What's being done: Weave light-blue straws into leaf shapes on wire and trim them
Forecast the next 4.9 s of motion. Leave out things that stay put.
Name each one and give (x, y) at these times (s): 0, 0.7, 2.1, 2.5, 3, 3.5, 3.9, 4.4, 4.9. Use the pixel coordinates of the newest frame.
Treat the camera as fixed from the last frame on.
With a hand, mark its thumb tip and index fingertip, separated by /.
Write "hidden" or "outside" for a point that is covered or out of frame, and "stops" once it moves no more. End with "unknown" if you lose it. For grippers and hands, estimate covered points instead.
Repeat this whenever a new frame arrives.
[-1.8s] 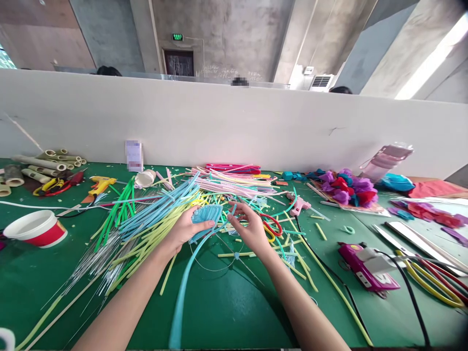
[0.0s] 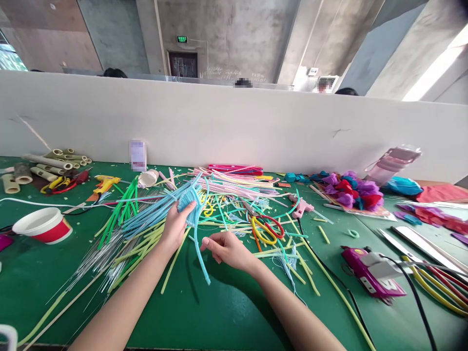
light-blue woven leaf on wire frame: (190, 204) (190, 205) (189, 203) (179, 202) (197, 210) (206, 218) (209, 218) (208, 219) (208, 230)
left hand: (198, 202)/(193, 196) (198, 202)/(193, 195) (187, 201)/(189, 196) (181, 199)/(180, 190) (203, 212)/(202, 208) (211, 220)/(211, 213) (213, 223)/(214, 216) (213, 225)/(214, 217) (214, 234)/(214, 221)
right hand: (203, 239)/(203, 252) (217, 228)/(212, 222) (227, 226)/(221, 222) (206, 254)/(203, 253) (225, 215)/(221, 221) (211, 234)/(209, 241) (213, 233)/(212, 242) (215, 233)/(213, 240) (222, 237)/(221, 220)

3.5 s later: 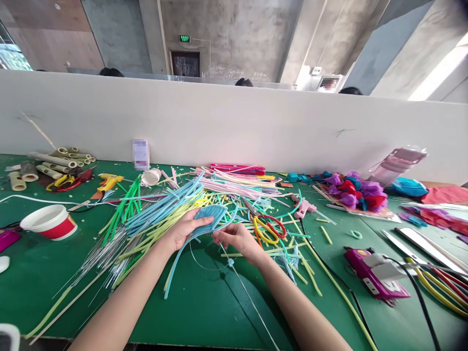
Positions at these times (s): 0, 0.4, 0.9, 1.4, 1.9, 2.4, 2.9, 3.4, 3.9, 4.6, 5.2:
light-blue woven leaf on wire frame: (209, 216) (211, 217) (211, 218) (211, 228) (209, 235) (207, 233) (204, 231) stops
left hand: (214, 219)/(214, 211) (215, 222)/(216, 214) (215, 223)/(217, 216) (217, 233)/(217, 220) (220, 241)/(220, 226) (220, 238)/(216, 220) (219, 234)/(217, 222) (219, 234)/(217, 221) (219, 234)/(216, 222) (213, 221)/(212, 207) (214, 219)/(215, 210)
right hand: (214, 233)/(212, 239) (216, 232)/(214, 240) (217, 231)/(216, 238) (225, 236)/(223, 219) (224, 242)/(227, 221) (226, 232)/(228, 211) (223, 232)/(222, 229) (222, 234)/(223, 234) (218, 228)/(221, 232) (239, 209)/(236, 210) (222, 223)/(218, 229)

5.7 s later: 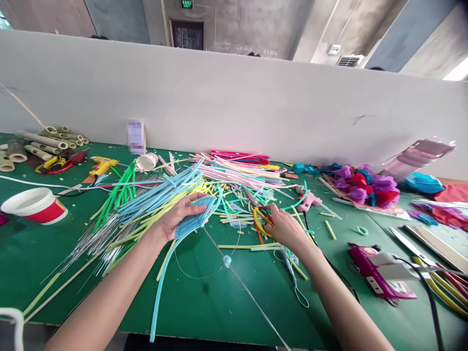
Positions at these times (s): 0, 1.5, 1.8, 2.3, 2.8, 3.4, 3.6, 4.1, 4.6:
scissors with red and yellow handles: (260, 213) (241, 222) stops
left hand: (208, 209)/(208, 198) (209, 207)/(201, 195) (213, 214)/(205, 198) (215, 215)/(205, 200) (212, 214)/(204, 199) (213, 217)/(205, 201) (213, 216)/(205, 200) (212, 215)/(203, 199) (210, 211)/(202, 199)
right hand: (271, 224)/(268, 210) (241, 234)/(239, 216) (241, 234)/(238, 217) (242, 234)/(237, 217) (241, 235)/(238, 217) (239, 234)/(238, 218) (239, 234)/(238, 218) (240, 234)/(241, 219) (244, 229)/(243, 217)

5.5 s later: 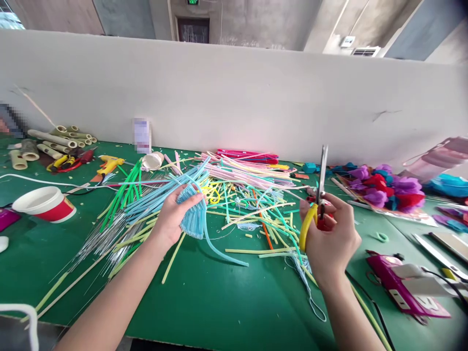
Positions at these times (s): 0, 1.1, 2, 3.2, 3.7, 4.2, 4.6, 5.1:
light-blue woven leaf on wire frame: (193, 213) (202, 217) (198, 226) (200, 227) (200, 227) (200, 227) (199, 228) (199, 223)
scissors with red and yellow handles: (319, 203) (234, 224) (237, 229) (235, 229) (235, 228) (234, 229) (234, 229) (250, 223)
left hand: (205, 194)/(198, 188) (196, 188)/(199, 192) (204, 193)/(207, 197) (204, 195)/(204, 197) (204, 195)/(202, 198) (204, 194)/(202, 197) (204, 194)/(202, 198) (201, 192)/(199, 199)
right hand: (302, 203)/(320, 194) (231, 235)/(235, 217) (236, 240)/(238, 222) (231, 240)/(235, 223) (232, 240)/(235, 223) (232, 240)/(235, 223) (231, 240)/(235, 224) (244, 231)/(251, 219)

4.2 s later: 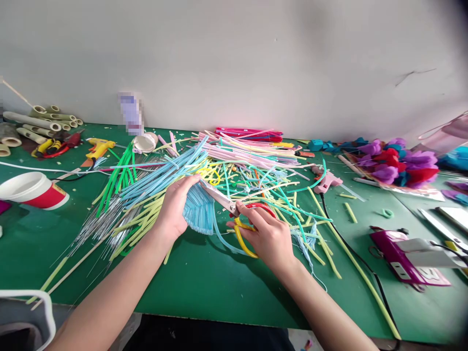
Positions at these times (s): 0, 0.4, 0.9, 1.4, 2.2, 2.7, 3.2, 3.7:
scissors with red and yellow handles: (236, 210) (236, 210) (254, 204) (246, 209) (232, 213) stops
left hand: (202, 174)/(201, 177) (202, 174)/(200, 178) (198, 172)/(197, 180) (186, 168)/(193, 175) (188, 170)/(191, 183) (189, 170)/(188, 187) (189, 171)/(187, 187) (189, 170)/(184, 191)
right hand: (234, 221)/(237, 204) (233, 222)/(237, 205) (247, 212)/(254, 199) (238, 221)/(247, 202) (230, 225)/(233, 206) (232, 224)/(233, 207) (231, 225)/(233, 207) (232, 221)/(236, 204)

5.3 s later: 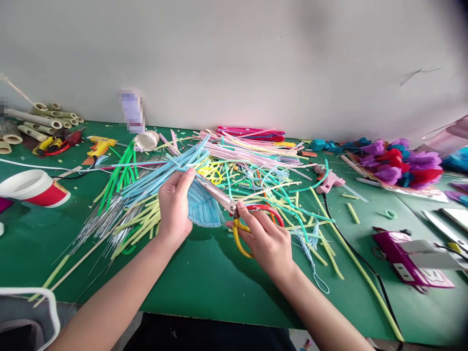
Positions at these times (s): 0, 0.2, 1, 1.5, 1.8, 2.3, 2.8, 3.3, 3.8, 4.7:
light-blue woven leaf on wire frame: hidden (204, 204) (204, 205) (202, 205) (204, 203) (208, 206) (208, 209) (211, 208) (157, 174) (197, 216)
scissors with red and yellow handles: (236, 211) (235, 211) (237, 210) (250, 208) (270, 202) (278, 194) (276, 187) (257, 163) (261, 165) (273, 173)
right hand: (236, 222)/(238, 203) (237, 222)/(238, 203) (236, 222)/(241, 201) (245, 214)/(250, 198) (255, 208)/(268, 193) (268, 193)/(272, 190) (268, 190)/(273, 186) (263, 162)/(263, 157) (234, 159)/(225, 160) (224, 196)/(226, 193)

